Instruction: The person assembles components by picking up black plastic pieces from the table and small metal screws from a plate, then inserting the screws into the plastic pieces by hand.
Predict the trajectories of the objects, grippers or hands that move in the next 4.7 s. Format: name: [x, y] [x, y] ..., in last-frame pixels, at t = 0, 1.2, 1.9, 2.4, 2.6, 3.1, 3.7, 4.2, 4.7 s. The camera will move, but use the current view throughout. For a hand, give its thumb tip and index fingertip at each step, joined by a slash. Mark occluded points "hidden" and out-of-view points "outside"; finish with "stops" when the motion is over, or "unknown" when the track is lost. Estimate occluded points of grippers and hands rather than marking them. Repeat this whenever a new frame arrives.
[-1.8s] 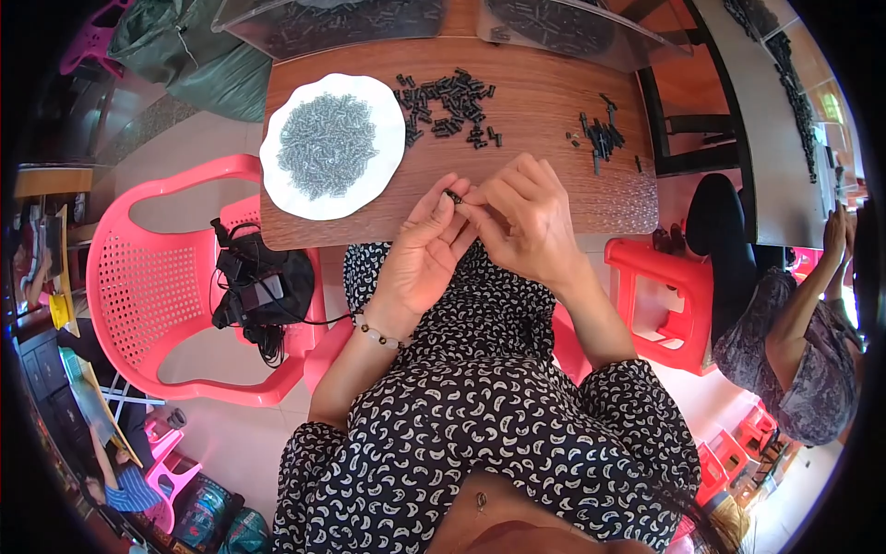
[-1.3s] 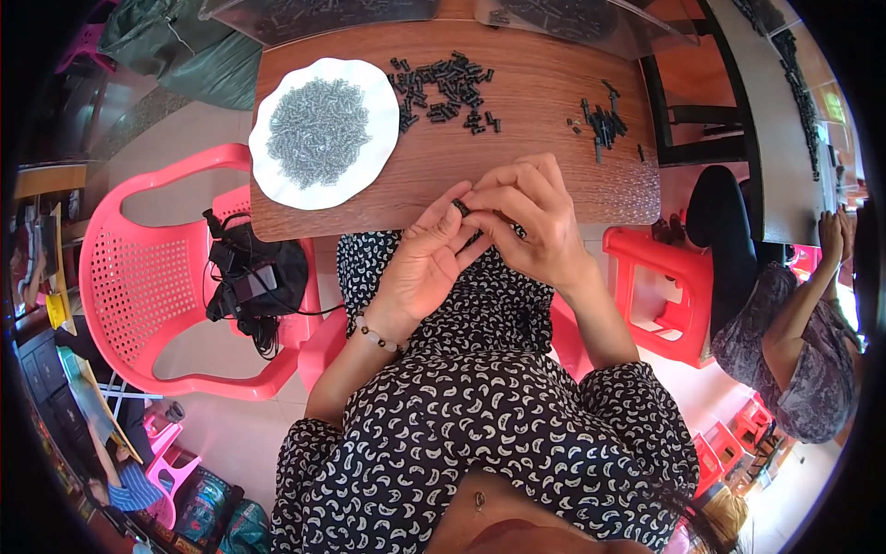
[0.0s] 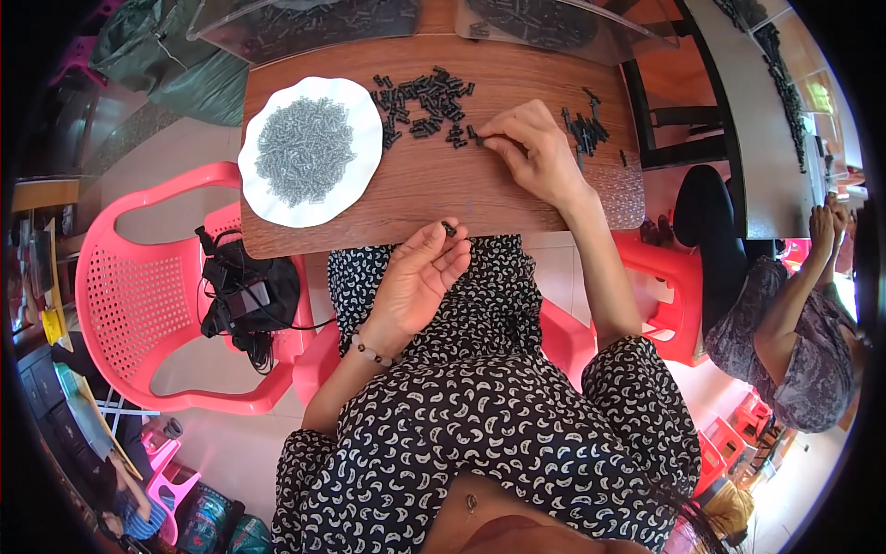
black plastic tube piece: [448, 229] [440, 225] [453, 228] [454, 234] [454, 237] [459, 246] [464, 261] [469, 267] [463, 232]
small black plastic insert: [479, 141] [482, 153] [473, 239] [469, 245] [469, 248] [468, 256] [474, 271] [477, 274] [479, 239]
left hand: [434, 230]/[450, 222] [428, 228]/[444, 218] [442, 230]/[458, 220] [444, 235]/[462, 228] [446, 239]/[463, 232] [451, 251]/[471, 245] [454, 263]/[474, 260] [458, 269]/[478, 266] [453, 241]/[469, 221]
right hand: [498, 143]/[491, 132] [495, 160]/[492, 149] [480, 251]/[485, 241] [475, 255]/[480, 247] [472, 258]/[478, 252] [471, 265]/[479, 250] [478, 283]/[461, 245] [483, 285]/[462, 254] [491, 257]/[468, 204]

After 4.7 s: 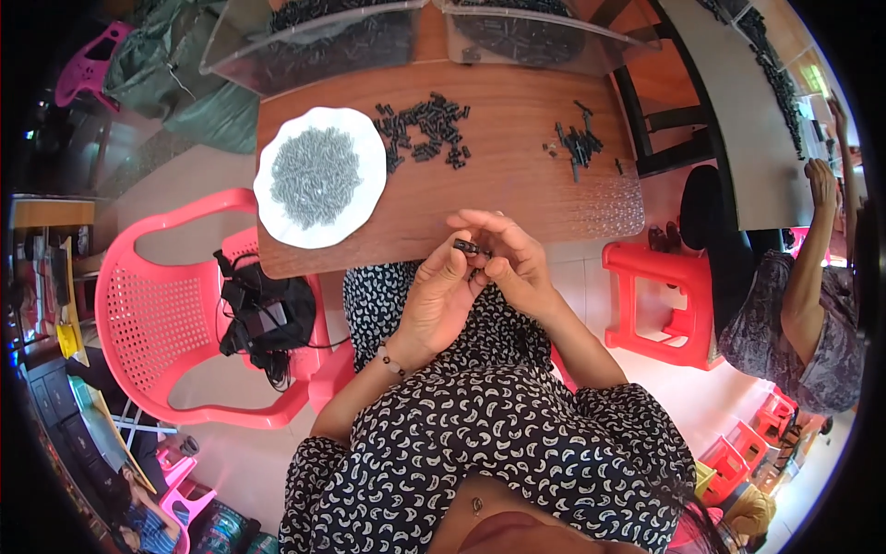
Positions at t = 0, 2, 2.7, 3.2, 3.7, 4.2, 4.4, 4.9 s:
right hand: [488, 266]/[466, 219] [465, 106]/[462, 100] [454, 202]/[454, 193] [355, 183]/[339, 167] [344, 172]/[341, 170] [348, 170]/[344, 167] [348, 166]/[345, 166] [330, 156]/[333, 153]

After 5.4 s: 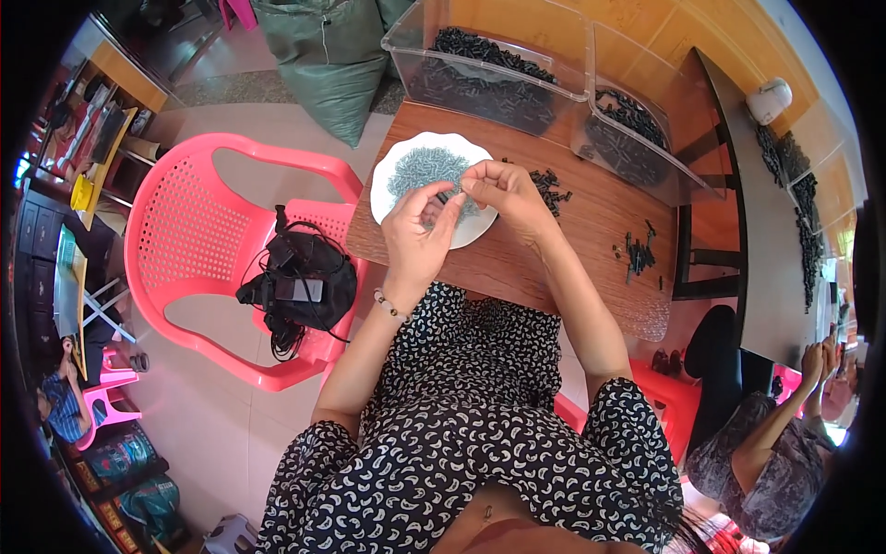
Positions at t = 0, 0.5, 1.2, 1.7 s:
left hand: [458, 202]/[451, 186] [447, 194]/[445, 186] [445, 191]/[442, 188] [434, 187]/[440, 183]

